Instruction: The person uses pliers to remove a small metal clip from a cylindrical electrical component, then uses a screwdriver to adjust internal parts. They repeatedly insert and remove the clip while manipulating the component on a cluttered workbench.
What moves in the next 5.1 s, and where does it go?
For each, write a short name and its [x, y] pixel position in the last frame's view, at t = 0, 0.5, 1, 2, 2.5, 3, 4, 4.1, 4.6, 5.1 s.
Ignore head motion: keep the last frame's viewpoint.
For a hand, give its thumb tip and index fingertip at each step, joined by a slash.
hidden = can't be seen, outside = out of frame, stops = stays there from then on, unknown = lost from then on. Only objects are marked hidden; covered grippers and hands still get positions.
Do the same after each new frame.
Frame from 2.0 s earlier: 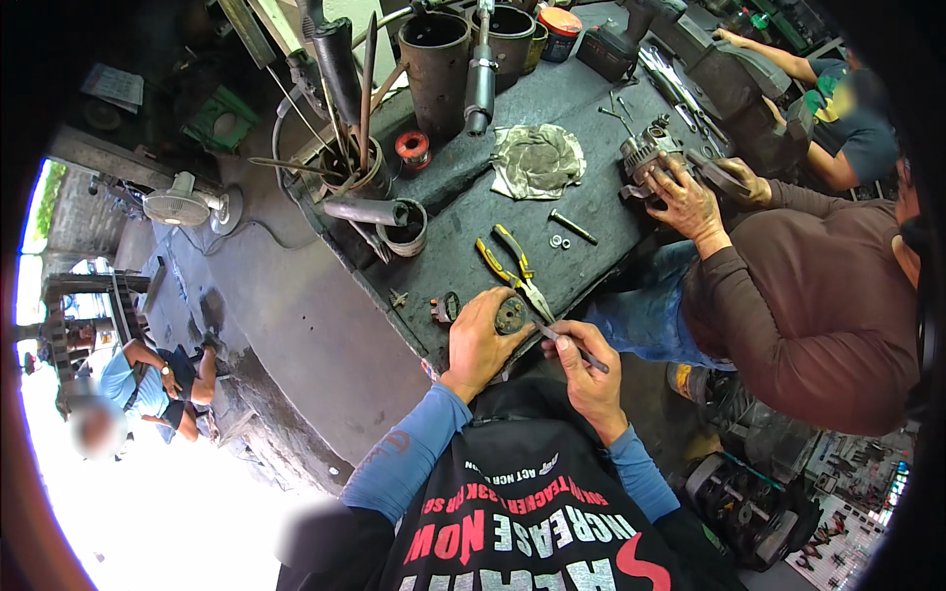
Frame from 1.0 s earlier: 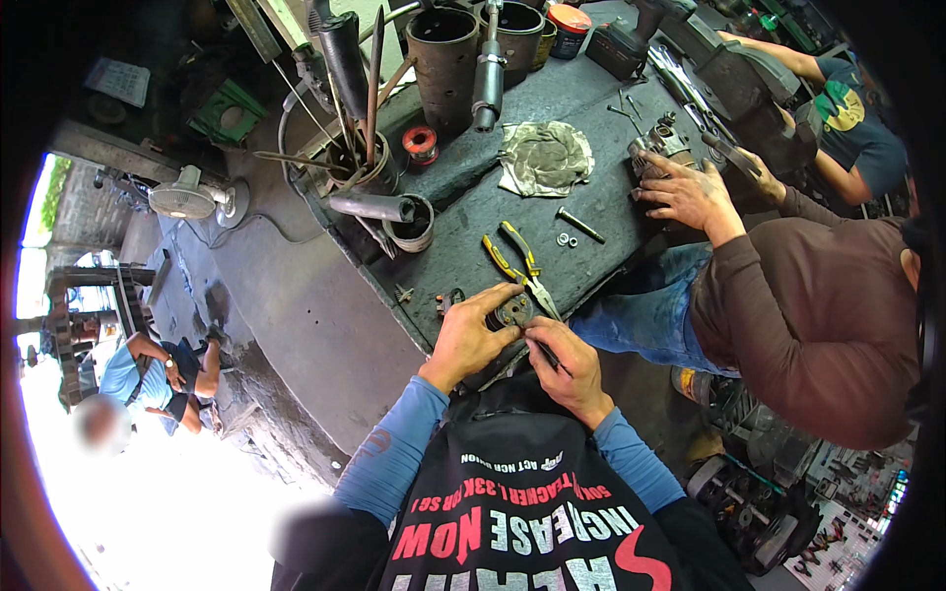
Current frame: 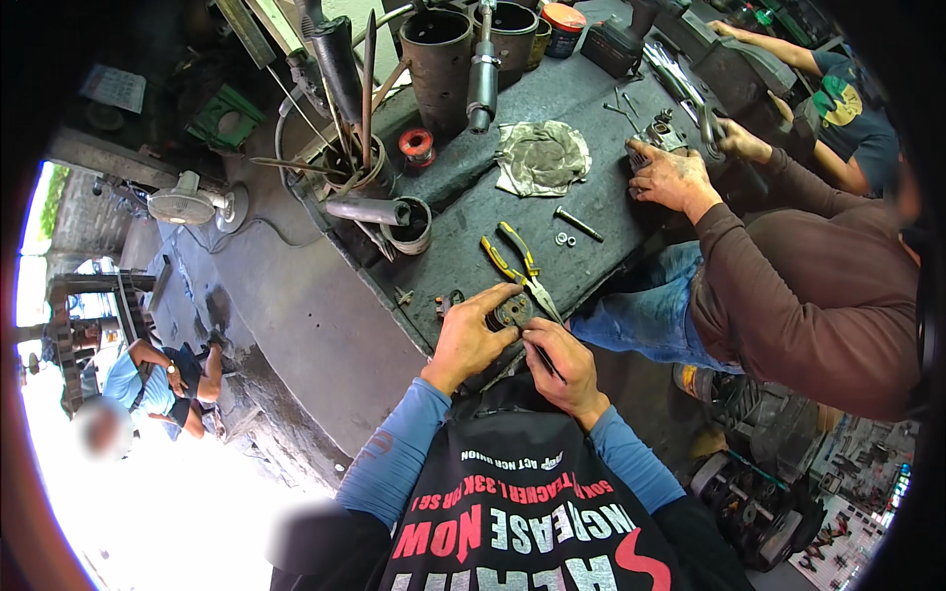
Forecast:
thin flat metal blade: [544, 359] [544, 361] [564, 336] [546, 353] [551, 341] [562, 344] [531, 352] [542, 337] [538, 345] [546, 333]
right hand: [526, 347]/[528, 333] [531, 347]/[531, 335] [544, 327]/[544, 321] [535, 348]/[536, 333] [540, 338]/[541, 324] [537, 336]/[541, 325] [517, 352]/[524, 340] [526, 342]/[533, 328] [527, 341]/[532, 328] [534, 333]/[538, 321]

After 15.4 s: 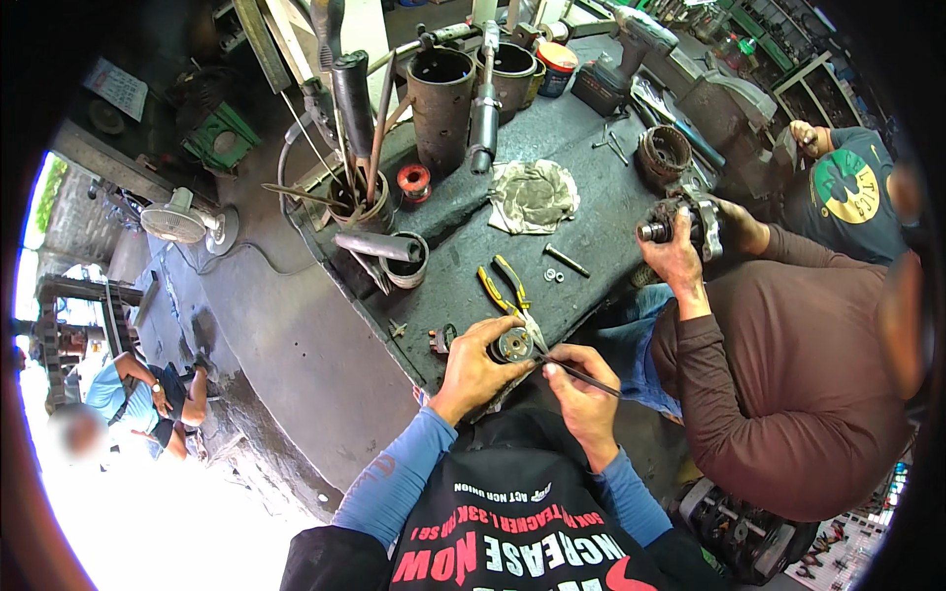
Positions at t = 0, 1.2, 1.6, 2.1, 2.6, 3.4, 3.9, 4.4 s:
thin flat metal blade: [581, 375] [524, 367] [531, 357] [526, 365] [529, 361] [522, 362] [521, 361] [528, 350]
left hand: [527, 364]/[516, 322] [509, 348]/[502, 312] stops
right hand: [548, 369]/[553, 356] [510, 356]/[515, 350] stops

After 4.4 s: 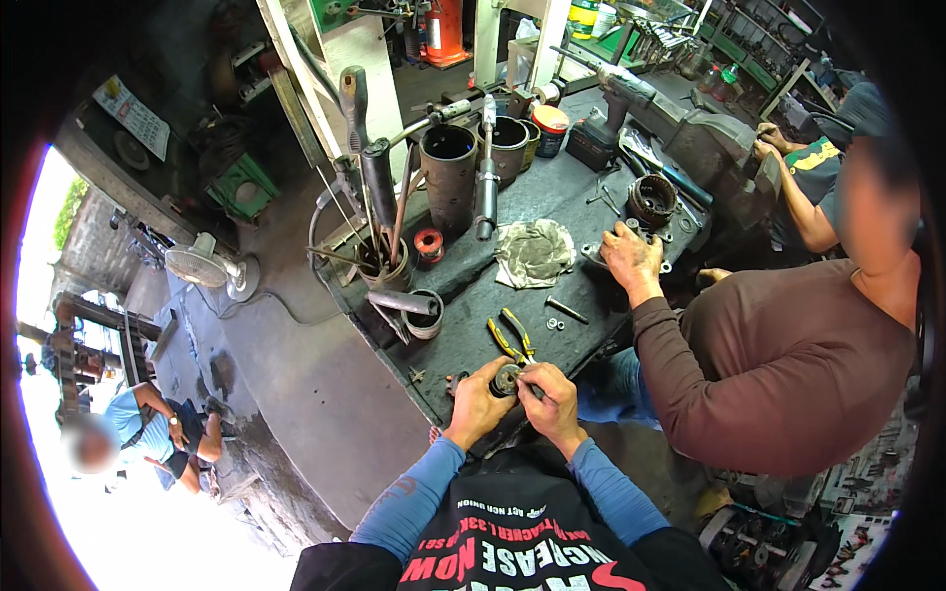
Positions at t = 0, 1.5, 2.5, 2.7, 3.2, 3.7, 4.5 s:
cylindrical metal solenoid coil: [506, 381] [509, 380] [533, 359] [543, 357] [542, 378] [512, 402] [537, 399]
thin flat metal blade: [534, 390] [536, 392] [622, 362] [624, 364] [628, 404] [603, 449] [611, 447]
left hand: [516, 387]/[511, 360] [518, 392]/[508, 358] [563, 378]/[529, 334] [572, 378]/[539, 332] [556, 403]/[541, 324] [463, 447]/[504, 348] [485, 444]/[504, 323]
right hand: [517, 390]/[520, 385] [522, 386]/[525, 380] [589, 347]/[586, 335] [590, 343]/[583, 327] [598, 362]/[565, 343] [590, 414]/[527, 379] [572, 447]/[541, 370]

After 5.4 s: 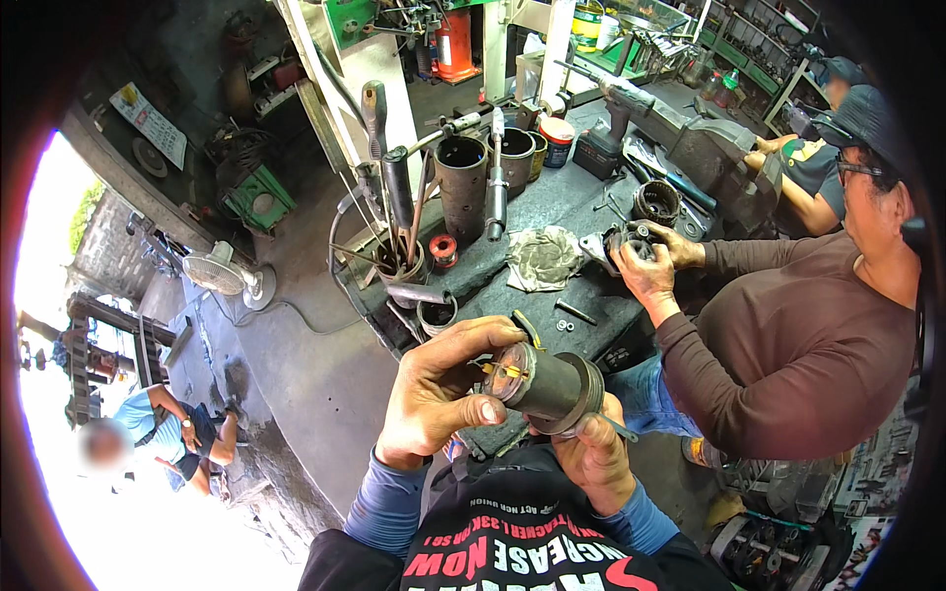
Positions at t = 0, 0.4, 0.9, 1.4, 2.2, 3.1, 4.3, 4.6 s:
right hand: [587, 424]/[544, 372] [585, 434]/[557, 355] [582, 429]/[546, 356] stops

